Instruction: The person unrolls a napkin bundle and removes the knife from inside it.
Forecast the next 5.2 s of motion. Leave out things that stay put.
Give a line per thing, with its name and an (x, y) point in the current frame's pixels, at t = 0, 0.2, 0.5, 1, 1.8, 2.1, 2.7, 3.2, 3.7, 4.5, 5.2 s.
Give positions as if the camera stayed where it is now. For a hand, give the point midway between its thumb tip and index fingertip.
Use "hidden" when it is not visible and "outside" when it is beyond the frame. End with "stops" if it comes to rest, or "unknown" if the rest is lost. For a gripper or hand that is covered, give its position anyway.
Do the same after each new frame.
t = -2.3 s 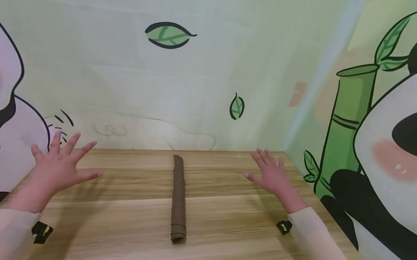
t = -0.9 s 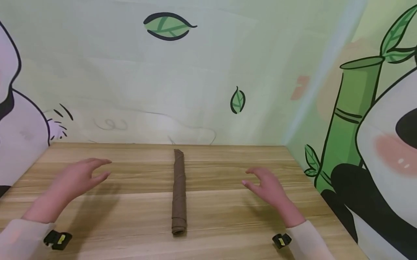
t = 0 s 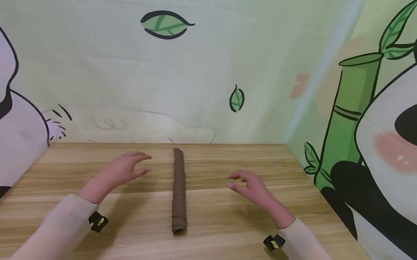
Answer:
left hand: (154, 161) (160, 162) (166, 162) (173, 164) (182, 171) (182, 172) stops
right hand: (224, 177) (219, 178) (213, 178) (199, 183) (183, 190) (181, 191) (183, 188) (182, 189) (185, 189) (185, 189) (188, 190)

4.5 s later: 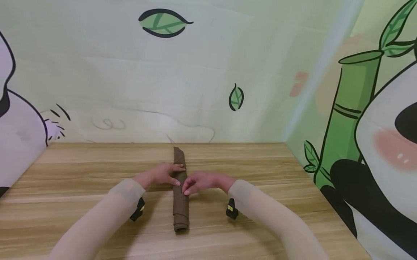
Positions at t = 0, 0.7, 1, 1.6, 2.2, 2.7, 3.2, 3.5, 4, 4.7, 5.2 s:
left hand: (183, 174) (183, 174) (183, 174) (183, 174) (182, 174) (183, 181) (185, 210) (183, 215) (178, 215) (171, 214) (171, 216)
right hand: (184, 189) (188, 189) (187, 192) (191, 194) (199, 198) (198, 197) (195, 201) (193, 199) (194, 201) (205, 200) (211, 201)

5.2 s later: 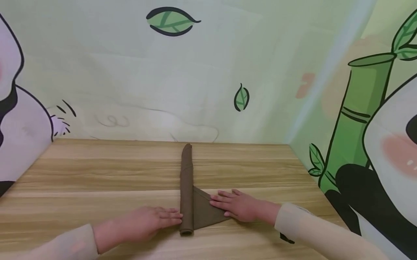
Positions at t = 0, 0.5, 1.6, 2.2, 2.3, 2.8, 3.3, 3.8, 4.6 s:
left hand: (174, 215) (177, 214) (197, 223) (190, 221) (188, 220) (186, 220) (187, 218) (194, 216) (196, 223)
right hand: (214, 201) (215, 201) (201, 199) (206, 199) (208, 199) (214, 199) (215, 199) (208, 195) (200, 201)

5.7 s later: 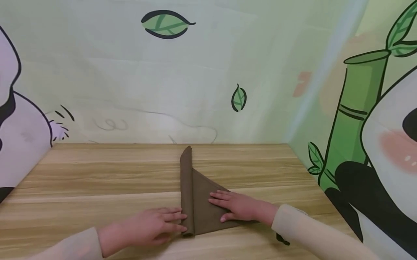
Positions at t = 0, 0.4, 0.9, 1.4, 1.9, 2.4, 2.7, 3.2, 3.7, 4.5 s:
left hand: (181, 224) (181, 224) (187, 219) (196, 220) (191, 222) (190, 220) (187, 220) (184, 218) (184, 217) (195, 220)
right hand: (212, 203) (212, 203) (210, 198) (200, 196) (201, 198) (203, 198) (204, 199) (210, 199) (213, 199) (203, 192)

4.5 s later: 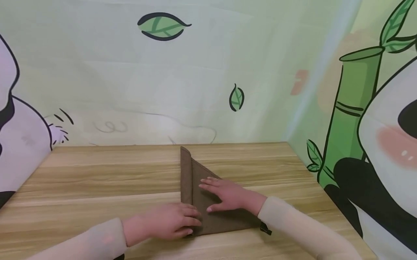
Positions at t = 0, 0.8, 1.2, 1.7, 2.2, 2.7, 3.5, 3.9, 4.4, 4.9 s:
left hand: (195, 220) (193, 223) (189, 222) (185, 221) (183, 221) (185, 213) (197, 222) (192, 223) (185, 222) (181, 218)
right hand: (202, 192) (199, 196) (201, 195) (206, 196) (210, 195) (212, 187) (197, 195) (198, 196) unknown

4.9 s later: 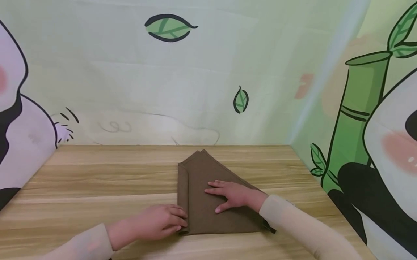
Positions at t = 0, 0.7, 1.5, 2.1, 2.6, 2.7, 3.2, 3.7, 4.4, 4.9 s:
left hand: (184, 219) (178, 208) (195, 215) (193, 221) (186, 221) (185, 220) (182, 221) (190, 216) (192, 221) (184, 219)
right hand: (208, 196) (215, 186) (202, 187) (199, 194) (204, 195) (205, 194) (211, 194) (205, 190) (200, 194) (205, 194)

